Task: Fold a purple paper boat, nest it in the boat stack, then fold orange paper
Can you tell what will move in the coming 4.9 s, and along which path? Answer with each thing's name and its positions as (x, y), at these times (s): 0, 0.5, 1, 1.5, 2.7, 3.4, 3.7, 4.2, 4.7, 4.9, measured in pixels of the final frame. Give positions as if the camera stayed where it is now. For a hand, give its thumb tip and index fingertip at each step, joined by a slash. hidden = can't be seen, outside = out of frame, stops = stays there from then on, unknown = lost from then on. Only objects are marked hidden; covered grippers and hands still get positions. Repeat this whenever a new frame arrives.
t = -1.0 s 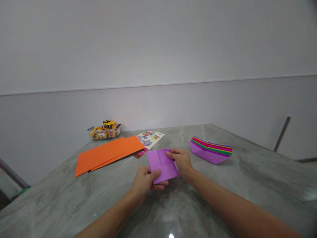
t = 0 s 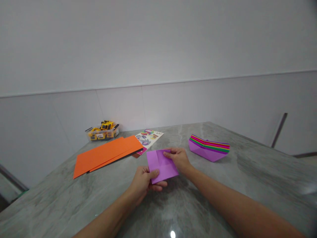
folded purple paper: (162, 165) (157, 162) (150, 167) (147, 167) (151, 163) (152, 169) (154, 170) stops
left hand: (161, 170)/(163, 174) (157, 167)/(157, 171) (144, 154)/(145, 157) (140, 153)/(141, 158) (151, 159)/(146, 150) (153, 170)/(151, 150) (151, 172)/(152, 150) (148, 174)/(150, 153) (157, 184)/(154, 155) (157, 189)/(152, 156)
right hand: (163, 153)/(161, 153) (170, 143)/(168, 148) (157, 175)/(156, 174) (153, 178)/(159, 186) (152, 174)/(155, 179) (157, 170)/(157, 151) (159, 168)/(155, 154) (164, 166)/(158, 155) stops

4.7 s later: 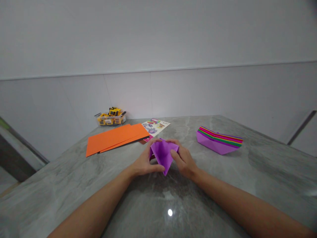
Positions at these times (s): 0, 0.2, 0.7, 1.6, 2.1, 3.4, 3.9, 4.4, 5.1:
folded purple paper: (164, 155) (163, 155) (163, 154) (163, 153) (163, 153) (165, 152) (169, 146) (165, 156) (166, 153)
left hand: (164, 168)/(161, 142) (164, 173)/(160, 142) (163, 172)/(158, 140) (162, 169)/(157, 139) (162, 171)/(158, 139) (160, 144)/(160, 150) (160, 147)/(161, 147) (166, 158)/(165, 155) (164, 155)/(161, 159)
right hand: (171, 150)/(165, 144) (172, 152)/(167, 143) (175, 153)/(169, 142) (175, 153)/(170, 141) (174, 153)/(169, 141) (168, 146)/(167, 145) (172, 141)/(170, 140) (166, 150)/(166, 152) (168, 147)/(166, 148)

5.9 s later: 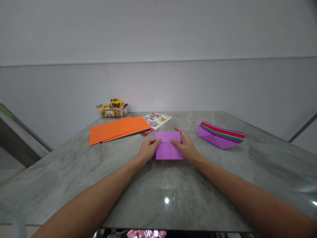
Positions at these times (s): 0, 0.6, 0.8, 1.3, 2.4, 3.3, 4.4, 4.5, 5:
folded purple paper: (169, 145) (163, 147) (162, 150) (161, 150) (164, 145) (167, 143) (165, 153) (165, 151) (166, 147)
left hand: (162, 139)/(161, 147) (155, 132)/(159, 140) (152, 131)/(158, 138) (162, 141)/(161, 138) (162, 147)/(158, 136) (163, 141)/(160, 139) (173, 160)/(169, 140) (172, 154)/(167, 140) (166, 143)/(162, 140)
right hand: (171, 140)/(172, 130) (168, 144)/(167, 132) (167, 146)/(162, 135) (171, 144)/(168, 150) (170, 149)/(163, 135) (170, 143)/(164, 139) (163, 154)/(160, 151) (164, 152)/(161, 148) (168, 142)/(164, 137)

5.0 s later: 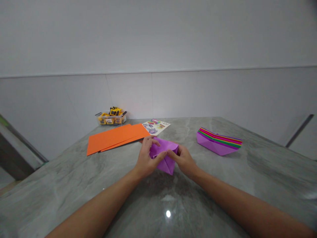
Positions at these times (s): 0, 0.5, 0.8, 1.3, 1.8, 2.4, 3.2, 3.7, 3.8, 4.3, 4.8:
folded purple paper: (165, 155) (166, 158) (167, 159) (166, 160) (165, 160) (164, 159) (168, 157) (169, 157) (170, 153) (169, 153) (172, 154)
left hand: (165, 151)/(161, 148) (164, 148)/(163, 156) (163, 149)/(160, 158) (162, 147)/(161, 156) (161, 147)/(160, 156) (162, 146)/(160, 155) (167, 154)/(166, 156) (166, 152)/(166, 152) (167, 153)/(167, 150) (166, 156)/(162, 160) (165, 150)/(161, 150)
right hand: (167, 150)/(163, 145) (168, 149)/(167, 154) (168, 150)/(169, 155) (171, 146)/(170, 155) (173, 144)/(174, 156) (170, 148)/(168, 155) (175, 144)/(175, 151) (171, 144)/(170, 147) (173, 142)/(171, 146) (169, 154)/(168, 142) (172, 146)/(172, 150)

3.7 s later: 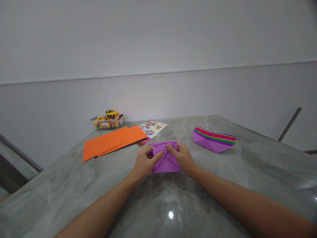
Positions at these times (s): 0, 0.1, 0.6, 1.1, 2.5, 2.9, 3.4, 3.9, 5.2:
left hand: (163, 153)/(162, 153) (164, 154)/(164, 151) (163, 156)/(159, 161) (161, 151)/(158, 152) (160, 152)/(161, 147) (159, 151)/(162, 146) (159, 149)/(162, 145) (154, 149)/(161, 151) (156, 151)/(156, 164)
right hand: (167, 145)/(166, 148) (169, 143)/(168, 146) (165, 155)/(164, 143) (168, 147)/(168, 151) (166, 149)/(167, 153) (166, 150)/(165, 153) (166, 150)/(166, 153) (165, 150)/(166, 154) (165, 148)/(171, 155)

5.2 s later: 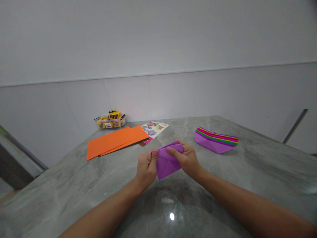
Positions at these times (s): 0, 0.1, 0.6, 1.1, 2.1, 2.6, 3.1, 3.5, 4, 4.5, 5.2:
folded purple paper: (169, 160) (169, 160) (169, 159) (170, 167) (168, 155) (167, 153) (169, 162) (166, 153) (166, 164) stops
left hand: (159, 151)/(159, 164) (158, 151)/(156, 165) (162, 153)/(160, 161) (168, 159)/(163, 165) (164, 153)/(163, 157) (153, 146)/(154, 157) (165, 154)/(164, 162) (158, 148)/(160, 154) (157, 148)/(155, 158) (157, 151)/(154, 160) (155, 146)/(154, 155)
right hand: (168, 148)/(174, 155) (168, 148)/(174, 155) (169, 148)/(173, 153) (167, 152)/(173, 151) (170, 146)/(173, 150) (169, 147)/(172, 151) (166, 153)/(171, 153) (170, 145)/(170, 148) (167, 151)/(173, 159) (172, 147)/(178, 159) (165, 154)/(168, 161)

